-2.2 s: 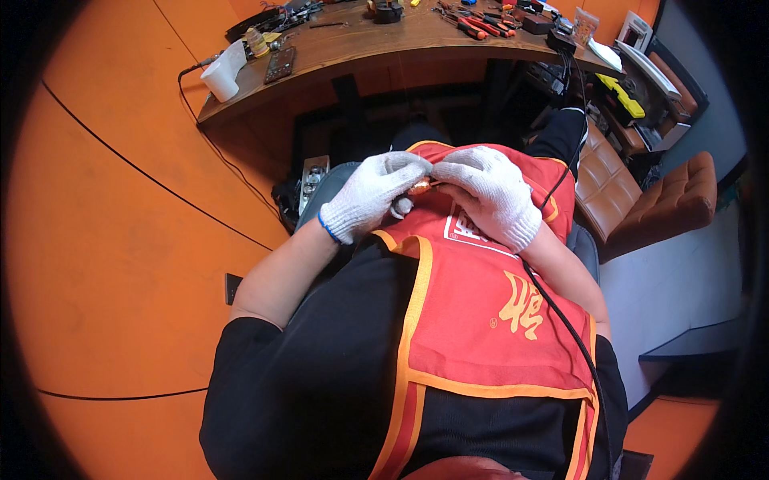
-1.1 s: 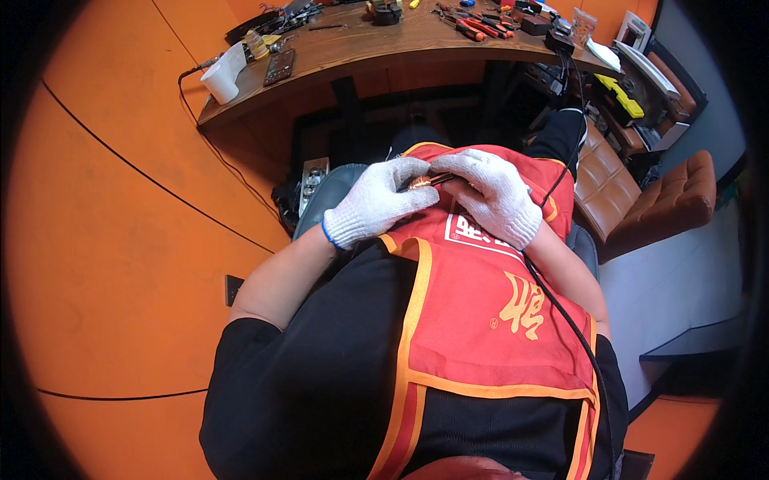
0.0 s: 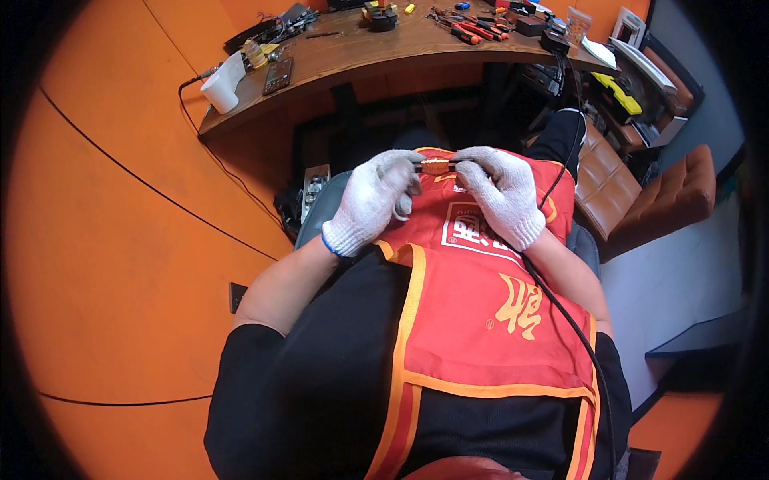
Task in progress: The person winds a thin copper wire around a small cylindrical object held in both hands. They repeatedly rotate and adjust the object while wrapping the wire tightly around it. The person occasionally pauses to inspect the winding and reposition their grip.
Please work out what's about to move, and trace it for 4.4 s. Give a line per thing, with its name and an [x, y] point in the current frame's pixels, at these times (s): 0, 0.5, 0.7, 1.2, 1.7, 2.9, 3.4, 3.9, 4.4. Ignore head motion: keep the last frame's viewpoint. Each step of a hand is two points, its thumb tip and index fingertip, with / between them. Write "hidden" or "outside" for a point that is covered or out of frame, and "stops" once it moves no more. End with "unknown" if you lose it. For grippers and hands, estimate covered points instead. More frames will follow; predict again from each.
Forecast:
small dark rod wound with copper wire: [435, 166] [490, 139] [480, 147] [475, 168] [465, 162] [463, 168] [460, 166] [454, 165] [454, 160]
left hand: [409, 164]/[420, 160] [462, 143]/[470, 122] [454, 143]/[469, 140] [453, 167]/[465, 160] [446, 162]/[455, 155] [454, 177]/[456, 134] stops
right hand: [459, 169]/[454, 162] [508, 132]/[495, 124] [498, 140]/[490, 134] [498, 150]/[486, 149] [481, 142]/[470, 142] [478, 146]/[467, 166] [480, 142]/[465, 170] [472, 144]/[479, 191] unknown

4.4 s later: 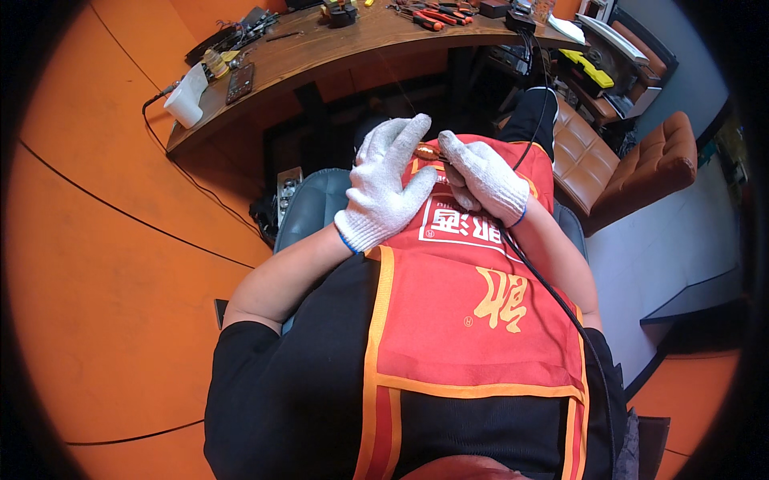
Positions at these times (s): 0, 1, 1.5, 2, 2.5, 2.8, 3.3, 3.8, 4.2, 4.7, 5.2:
left hand: [425, 172]/[424, 123] [416, 168]/[419, 116] [416, 167]/[415, 112] [420, 169]/[414, 109] [421, 170]/[410, 101] [421, 168]/[408, 99] [421, 170]/[408, 99] [425, 172]/[408, 99] [423, 171]/[412, 100] [420, 167]/[402, 96] [422, 171]/[408, 100]

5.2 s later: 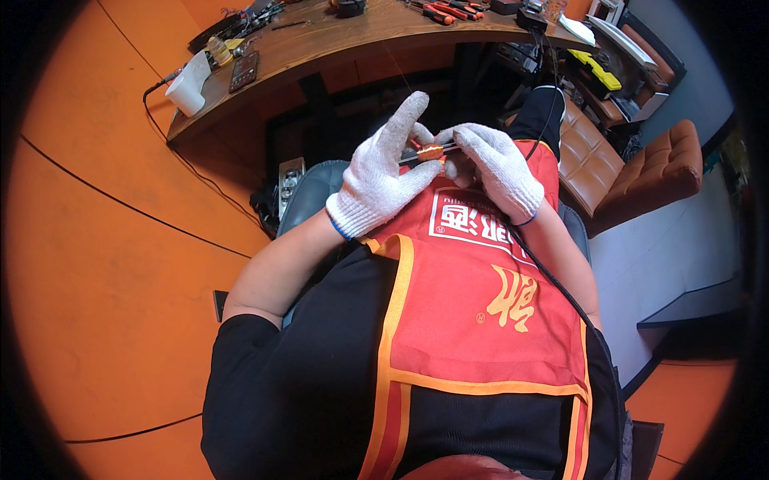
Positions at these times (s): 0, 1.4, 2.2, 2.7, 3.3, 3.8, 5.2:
left hand: [431, 166]/[420, 94] [430, 162]/[413, 93] [431, 167]/[412, 90] [433, 167]/[411, 93] [431, 167]/[411, 91] [430, 166]/[414, 92] [427, 147]/[416, 111]
right hand: [458, 131]/[440, 143] [445, 150]/[436, 136] [451, 137]/[436, 143] [450, 143]/[435, 138] stops

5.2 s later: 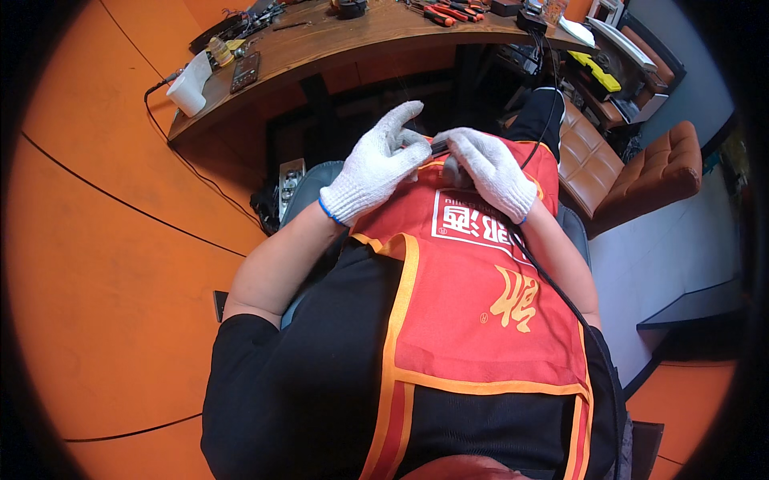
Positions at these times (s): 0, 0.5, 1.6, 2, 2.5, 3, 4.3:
left hand: [428, 148]/[417, 112] [411, 136]/[406, 110] [421, 141]/[422, 122] [424, 139]/[415, 109] [429, 144]/[421, 119] [416, 135]/[425, 124] [420, 145]/[426, 141]
right hand: [448, 144]/[437, 140] [443, 151]/[436, 135] [444, 157]/[437, 140] [442, 152]/[432, 143] [447, 145]/[440, 132] [442, 149]/[438, 134] [443, 160]/[433, 131]

